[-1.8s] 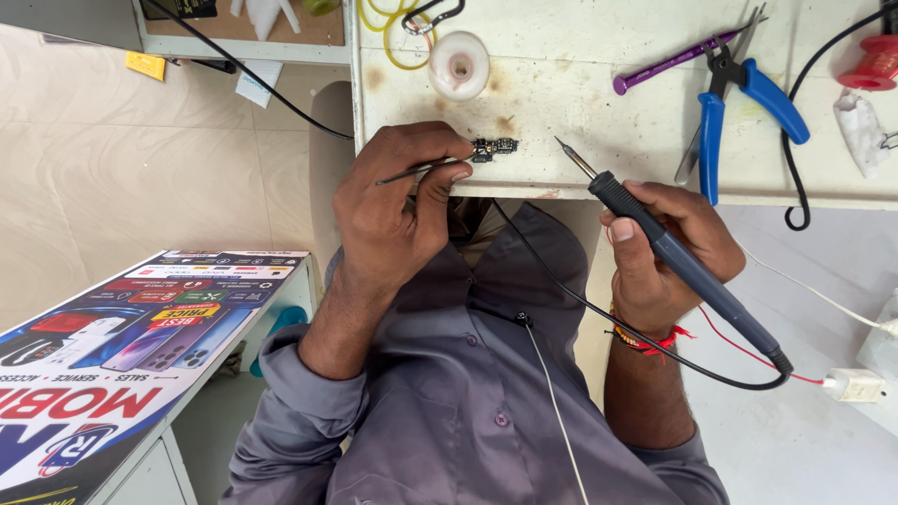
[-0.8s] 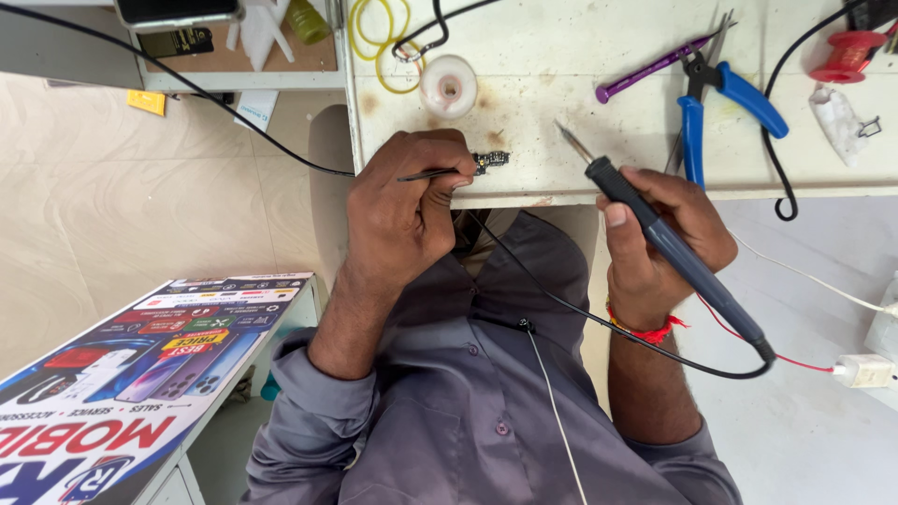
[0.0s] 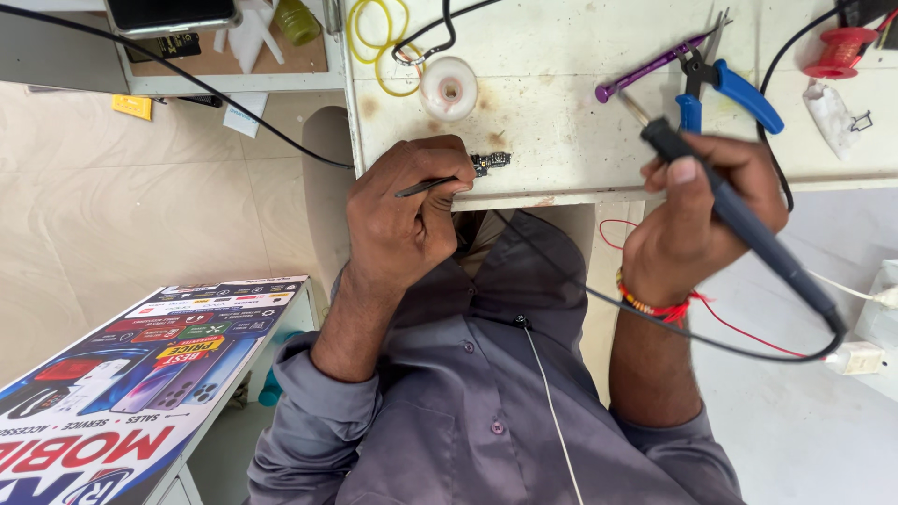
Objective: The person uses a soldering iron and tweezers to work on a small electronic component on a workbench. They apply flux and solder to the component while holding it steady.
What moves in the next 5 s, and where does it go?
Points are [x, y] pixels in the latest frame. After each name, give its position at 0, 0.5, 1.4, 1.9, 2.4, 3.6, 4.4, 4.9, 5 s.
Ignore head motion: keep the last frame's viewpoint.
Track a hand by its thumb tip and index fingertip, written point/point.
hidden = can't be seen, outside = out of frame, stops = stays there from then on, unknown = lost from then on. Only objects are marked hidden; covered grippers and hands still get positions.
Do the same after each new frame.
grey soldering iron: [732, 210] [607, 287] [649, 269] [645, 270] [606, 266] [622, 261] [653, 135] stops
right hand: [686, 163]/[688, 147] [575, 252]/[602, 240] [598, 227]/[617, 213] [592, 233]/[612, 215] [549, 224]/[573, 205] [571, 205]/[597, 183] [612, 85]/[635, 63] stops

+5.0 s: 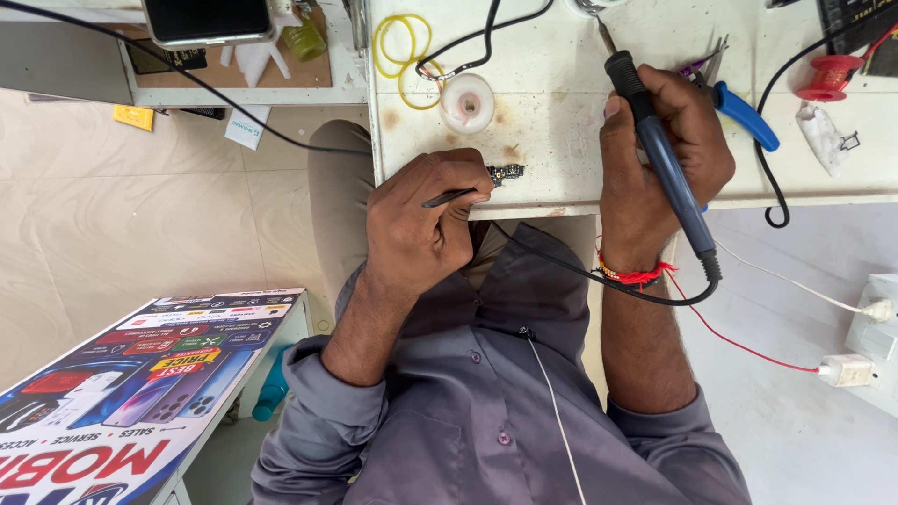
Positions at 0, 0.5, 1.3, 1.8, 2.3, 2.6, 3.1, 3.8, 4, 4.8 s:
grey soldering iron: [658, 149] [669, 156] [665, 262] [631, 267] [620, 269] [616, 269] [595, 276] [588, 280] stops
right hand: [619, 98]/[644, 75] [621, 103]/[645, 86] [632, 237]/[636, 212] [576, 231]/[597, 210] [563, 227]/[585, 207] [559, 230]/[583, 208] [549, 240]/[575, 217] [545, 241]/[564, 220] stops

